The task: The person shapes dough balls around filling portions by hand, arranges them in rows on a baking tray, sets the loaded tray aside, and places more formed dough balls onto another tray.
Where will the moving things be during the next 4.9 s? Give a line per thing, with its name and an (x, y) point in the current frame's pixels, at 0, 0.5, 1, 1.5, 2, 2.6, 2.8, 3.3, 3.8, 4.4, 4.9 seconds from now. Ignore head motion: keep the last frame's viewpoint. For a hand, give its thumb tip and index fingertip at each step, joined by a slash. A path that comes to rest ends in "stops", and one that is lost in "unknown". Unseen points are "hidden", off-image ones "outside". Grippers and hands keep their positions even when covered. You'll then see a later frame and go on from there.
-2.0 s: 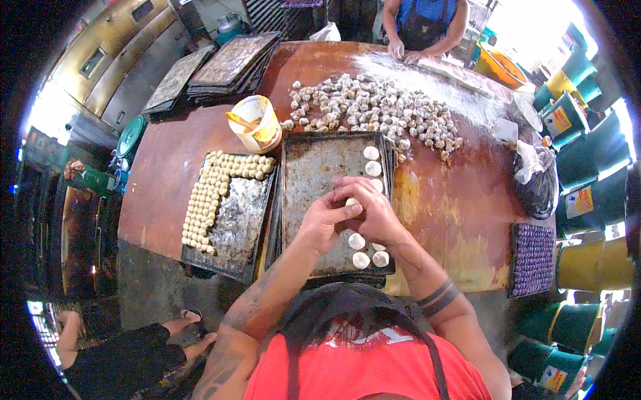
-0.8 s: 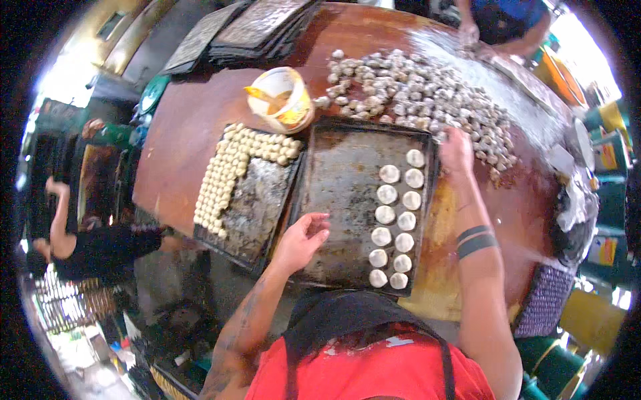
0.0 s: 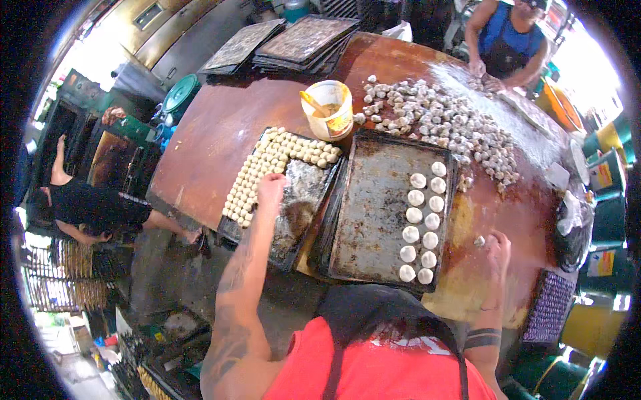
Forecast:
pale dough ball: hidden (394, 216) (421, 206) (425, 220) (413, 179) (418, 163) stops
pale dough ball: hidden hidden hidden hidden hidden hidden (263, 183) (373, 205) (412, 224) (404, 222) (401, 232)
floury brown filling portion: hidden (397, 220) (418, 216) hidden hidden hidden hidden hidden hidden hidden hidden
floury brown filling portion: hidden hidden hidden hidden hidden hidden (473, 204) (413, 211) (411, 227) hidden hidden
left hand: (285, 183)/(284, 178) (397, 216)/(399, 207) (415, 215)/(414, 208) (427, 219)/(428, 207) (403, 205)/(403, 176) (315, 204)/(317, 200) (263, 186)/(261, 184) (371, 205)/(367, 198) (408, 225)/(411, 215) (405, 221)/(404, 207) (391, 234)/(393, 220)
right hand: (493, 239)/(492, 230) (405, 228)/(402, 212) (428, 213)/(429, 198) (406, 230)/(416, 213) (419, 181)/(420, 176) (466, 173)/(465, 160) (471, 204)/(474, 195) (409, 216)/(410, 206) (407, 230)/(408, 216) (409, 234)/(416, 215) (396, 241)/(410, 220)

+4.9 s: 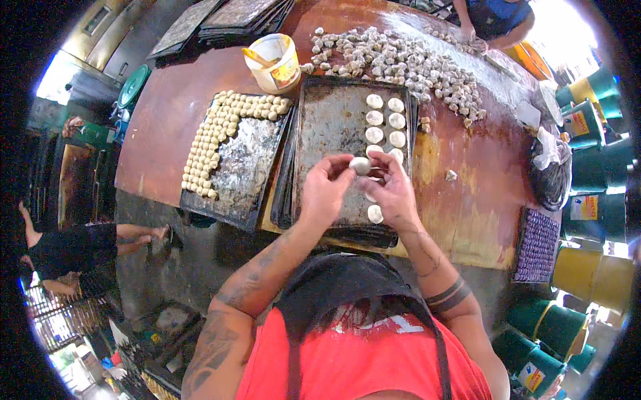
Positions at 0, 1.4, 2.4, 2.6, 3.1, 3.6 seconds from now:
pale dough ball: (361, 165) (352, 217) stops
pale dough ball: hidden (332, 167) (369, 143) (376, 161) (363, 165) hidden
floury brown filling portion: (451, 175) (378, 170) hidden hidden hidden hidden
left hand: (352, 171)/(352, 158) (330, 166)/(326, 159) (362, 140)/(359, 131) (373, 158)/(375, 147) (358, 174)/(354, 153) (319, 192)/(318, 183)
right hand: (358, 178)/(370, 155) (372, 175)/(373, 160) (380, 156)/(380, 138) (364, 170)/(363, 150) (363, 166)/(366, 155) (351, 209)/(343, 196)

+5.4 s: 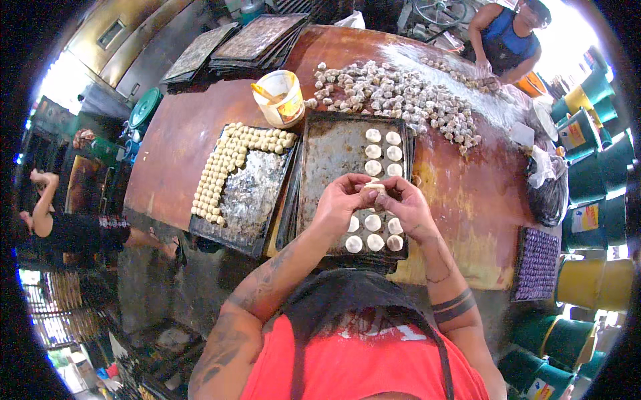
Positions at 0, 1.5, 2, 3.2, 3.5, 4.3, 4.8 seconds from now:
pale dough ball: (374, 185) (348, 201) stops
pale dough ball: hidden hidden hidden (367, 175) (351, 179) stops
floury brown filling portion: hidden (383, 194) (389, 189) (368, 180) hidden hidden hidden
left hand: (372, 188)/(371, 181) (318, 214)/(312, 198) (224, 220)/(221, 217) (366, 191)/(362, 172) (354, 179)/(352, 173) (330, 212)/(324, 183) (230, 205)/(226, 201)
right hand: (376, 197)/(376, 188) (349, 215)/(349, 194) (397, 193)/(390, 185) (376, 175)/(375, 168) (363, 198)/(366, 185) (358, 182)/(362, 176) (422, 179)/(423, 168)

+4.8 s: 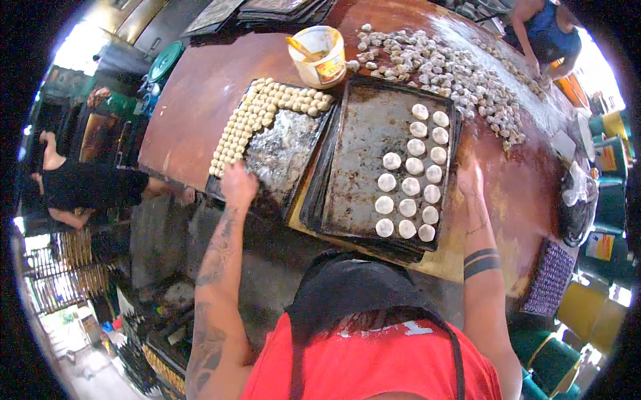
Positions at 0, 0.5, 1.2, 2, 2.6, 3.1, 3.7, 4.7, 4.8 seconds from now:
pale dough ball: hidden (335, 158) (421, 168) (422, 181) (389, 141) stops
floury brown filling portion: (448, 170) (444, 172) (424, 171) hidden hidden hidden hidden hidden hidden
handful of floury filling portions: hidden hidden hidden hidden hidden hidden (471, 128) (471, 183) (471, 183)
left hand: (246, 170)/(242, 166) (327, 156)/(331, 149) (410, 166)/(411, 154) (416, 188)/(421, 176) (354, 173)/(346, 150) (342, 189)/(341, 179) (343, 182)/(340, 168) (232, 164)/(229, 159) (228, 164)/(225, 158)
right hand: (454, 165)/(458, 153) (443, 171)/(444, 162) (413, 178)/(412, 167) (395, 187)/(405, 179) (395, 146)/(397, 130) (403, 91)/(403, 86) (464, 128)/(463, 120) (484, 186)/(488, 182) (491, 184)/(495, 182)

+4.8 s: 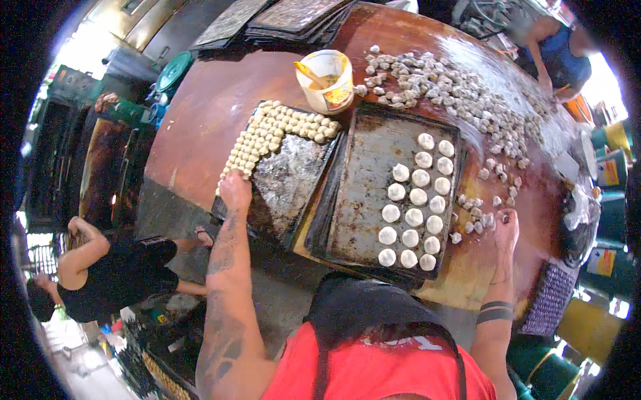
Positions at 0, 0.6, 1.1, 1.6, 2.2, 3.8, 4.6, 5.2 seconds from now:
pale dough ball: hidden (404, 206) (439, 204) (406, 191) (396, 188) (403, 153) stops
pale dough ball: hidden hidden hidden hidden hidden (397, 198) (414, 184) (403, 177)
left hand: (242, 182)/(239, 175) (400, 211)/(401, 198) (426, 209)/(429, 196) (407, 195)/(404, 179) (389, 198)/(388, 178) (399, 200)/(398, 185) (412, 188)/(410, 176) (398, 184)/(392, 168)
right hand: (499, 214)/(503, 212) (414, 219)/(414, 206) (431, 211)/(429, 200) (411, 218)/(423, 188) (398, 193)/(404, 183) (404, 210)/(404, 195) (420, 203)/(428, 186) (402, 181)/(408, 173)

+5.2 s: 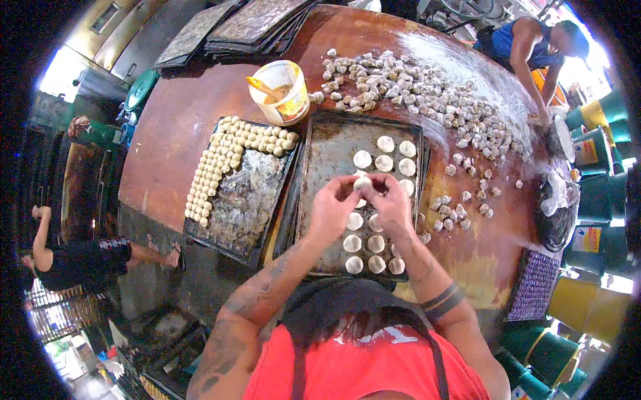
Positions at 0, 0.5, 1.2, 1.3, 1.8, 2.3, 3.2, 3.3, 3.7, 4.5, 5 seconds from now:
pale dough ball: (363, 184) (363, 164) (363, 140) stops
pale dough ball: hidden hidden hidden (297, 175) (348, 209) (354, 206) (343, 235) (335, 258) (330, 262) stops
pale dough ball: hidden hidden hidden hidden hidden hidden hidden hidden hidden (331, 205) (367, 218)
floury brown filling portion: hidden hidden hidden hidden hidden hidden hidden hidden hidden (347, 213) (367, 226)
left hand: (358, 192)/(352, 176) (311, 204)/(308, 193) (256, 156)/(251, 154) (300, 180)/(297, 173) (339, 218)/(340, 207) (346, 215)/(348, 199) (330, 245)/(331, 224) (308, 242)/(300, 217) (271, 223)/(272, 216) (321, 204)/(320, 194) (361, 217)/(362, 203)
right hand: (362, 188)/(368, 179) (355, 157)/(356, 142) (447, 198)/(444, 204) (399, 198)/(398, 196) (351, 219)/(350, 198) (360, 206)/(360, 195) (342, 239)/(344, 229) (337, 256)/(337, 246) (344, 270)/(331, 249) (357, 220)/(357, 208) (366, 222)/(368, 206)

